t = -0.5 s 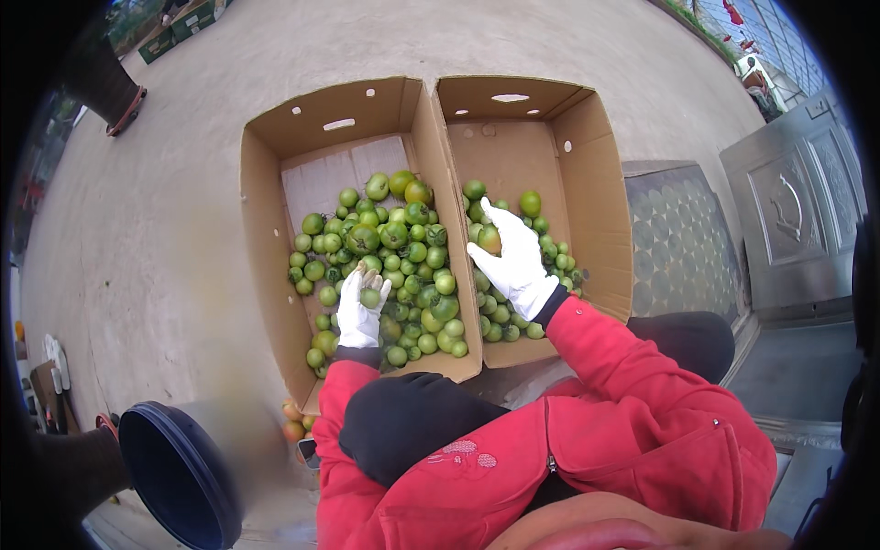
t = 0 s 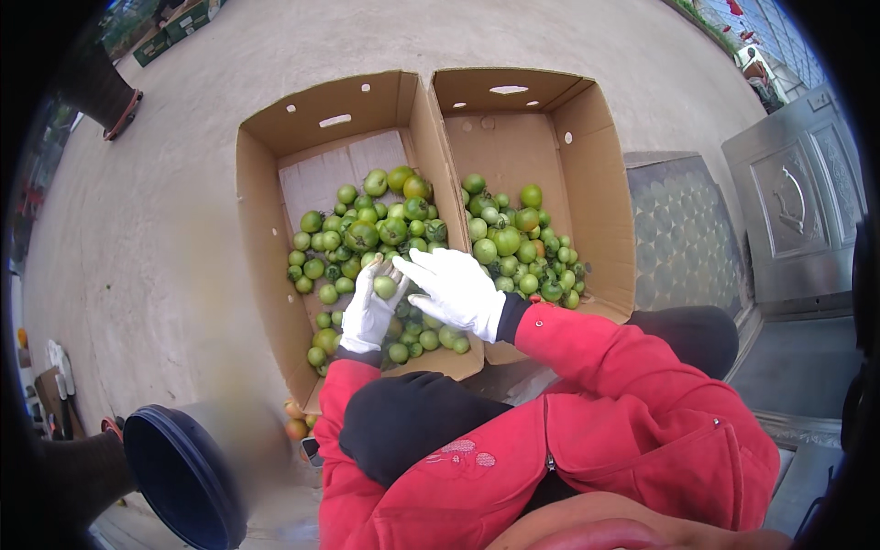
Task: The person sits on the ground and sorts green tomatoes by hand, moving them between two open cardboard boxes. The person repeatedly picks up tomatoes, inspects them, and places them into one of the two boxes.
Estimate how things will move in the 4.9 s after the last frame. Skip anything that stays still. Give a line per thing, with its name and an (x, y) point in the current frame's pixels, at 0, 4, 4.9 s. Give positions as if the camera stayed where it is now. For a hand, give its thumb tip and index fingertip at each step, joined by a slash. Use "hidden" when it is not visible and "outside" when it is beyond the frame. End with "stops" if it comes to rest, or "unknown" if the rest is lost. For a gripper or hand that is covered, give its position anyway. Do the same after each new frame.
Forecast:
left hand: (366, 273)/(379, 258) (421, 310)/(432, 303) (350, 263)/(381, 252)
right hand: (415, 296)/(400, 256) (424, 319)/(401, 280) (442, 274)/(432, 238)

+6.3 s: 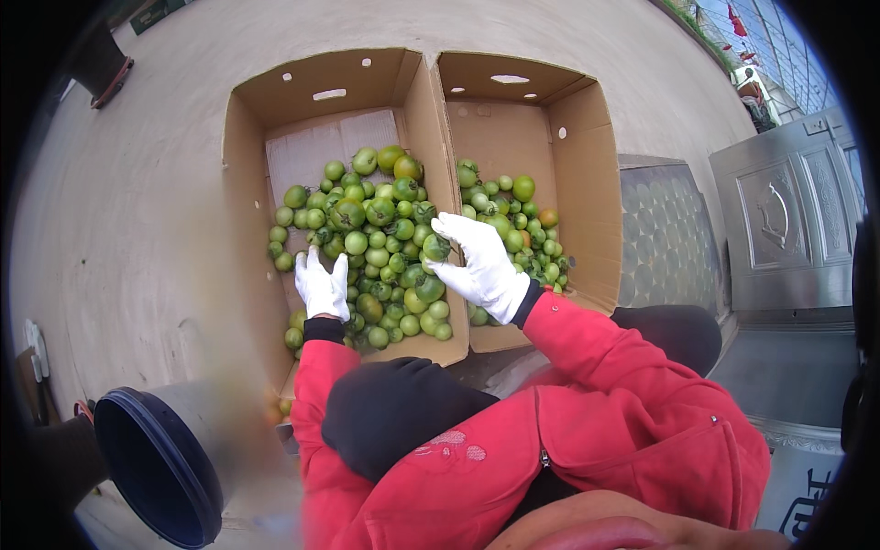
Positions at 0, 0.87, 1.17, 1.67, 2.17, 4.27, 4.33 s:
pale green tomato: hidden hidden (323, 278) (394, 288) (447, 235) hidden hidden
left hand: (341, 258)/(311, 244) (334, 291)/(310, 281) (337, 280)/(323, 272) (388, 297)/(397, 274) (377, 263)/(388, 243) (352, 278)/(328, 268) (352, 276)/(328, 270)
right hand: (434, 260)/(438, 222) (409, 276)/(399, 251) (409, 275)/(400, 250) (412, 291)/(394, 258) (439, 252)/(439, 210) (419, 281)/(405, 242) (417, 288)/(400, 250)

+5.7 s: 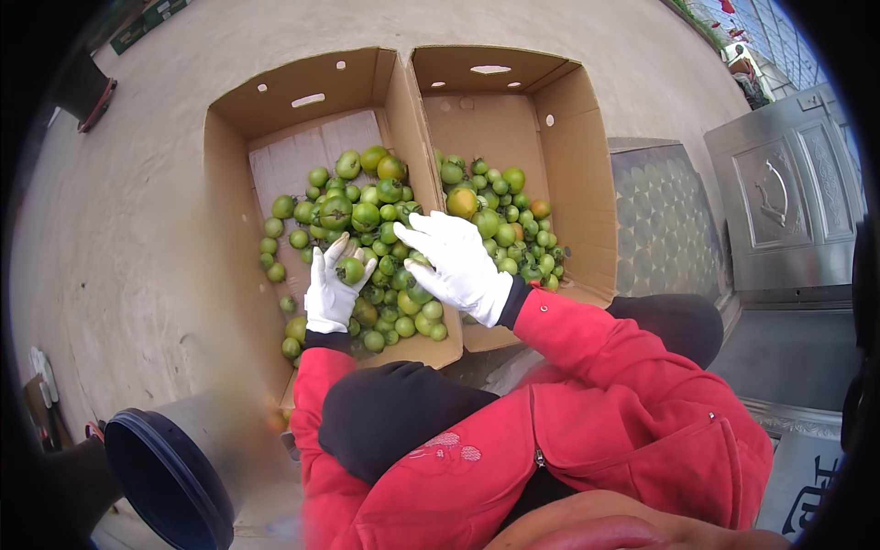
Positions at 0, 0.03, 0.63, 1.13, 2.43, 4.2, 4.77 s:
green tomato with stem: (351, 271) (353, 271) (390, 285) (439, 245) hidden hidden hidden
large orange-green tomato: hidden hidden hidden hidden (344, 292) (464, 221) (459, 220)
left hand: (312, 250)/(343, 238) (314, 250)/(347, 237) (353, 263)/(374, 246) (339, 276)/(311, 267) (328, 275)/(321, 283) (371, 274)/(336, 266) (357, 269)/(340, 265)
right hand: (414, 262)/(404, 223) (403, 273)/(389, 234) (395, 298)/(378, 256) (426, 260)/(430, 203) (403, 292)/(390, 266) (447, 227)/(451, 188) (394, 293)/(379, 272)

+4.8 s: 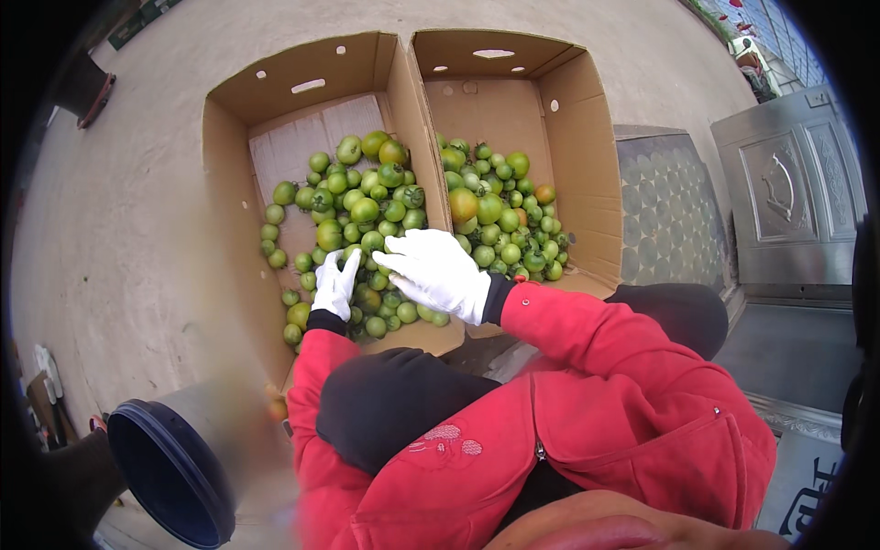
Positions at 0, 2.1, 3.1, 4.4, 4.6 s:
small green tomato: hidden (362, 255) (458, 201) hidden hidden
left hand: (359, 254)/(343, 250) (333, 233)/(362, 235) (340, 262)/(305, 247) (398, 270)/(402, 242) (347, 231)/(340, 218)
right hand: (396, 279)/(381, 257) (420, 239)/(409, 212) (446, 209)/(448, 169) (403, 293)/(384, 247) (404, 287)/(385, 243)

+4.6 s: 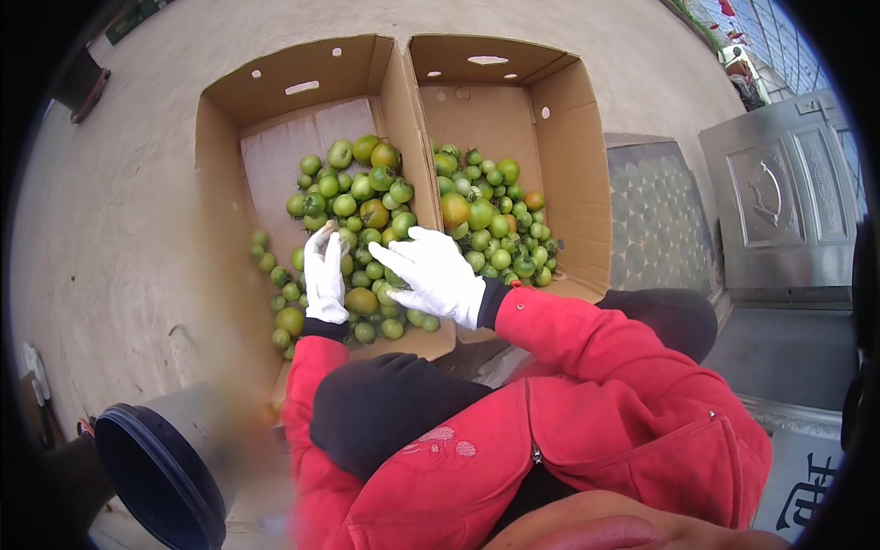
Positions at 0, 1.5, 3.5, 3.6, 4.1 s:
pale green tomato: hidden hidden (360, 238) (362, 236) (380, 252)
left hand: (336, 235)/(329, 221) (318, 275)/(294, 279) (348, 239)/(356, 217) (348, 240)/(358, 218) (365, 246)/(385, 227)
right hand: (394, 292)/(376, 247) (448, 219)/(465, 175) (471, 192)/(490, 151) (457, 204)/(470, 162) (384, 277)/(371, 232)

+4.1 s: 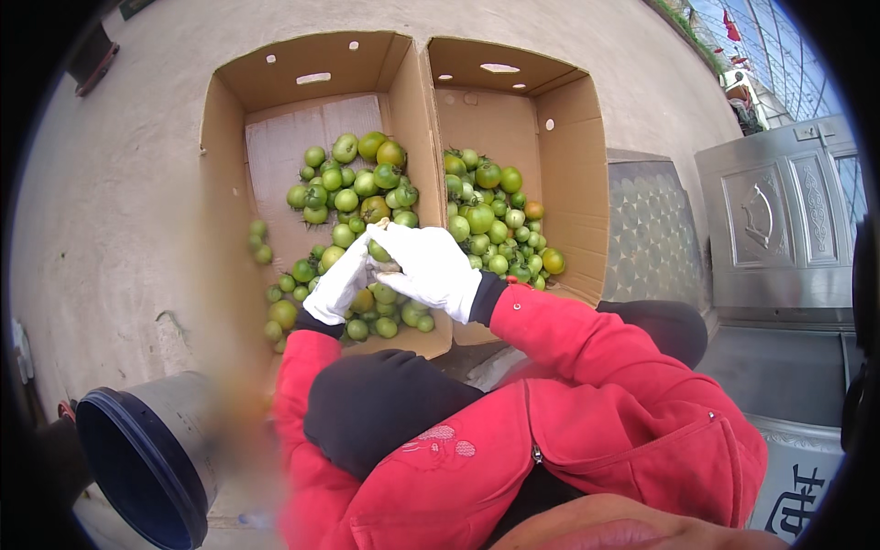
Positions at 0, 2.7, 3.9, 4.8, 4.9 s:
left hand: (365, 242)/(386, 224) (334, 260)/(298, 245) (396, 258)/(401, 243) (318, 221)/(351, 210) (323, 221)/(357, 209)
right hand: (384, 274)/(374, 228) (449, 224)/(469, 174) (393, 284)/(381, 235) (396, 258)/(384, 215) (387, 266)/(372, 223)

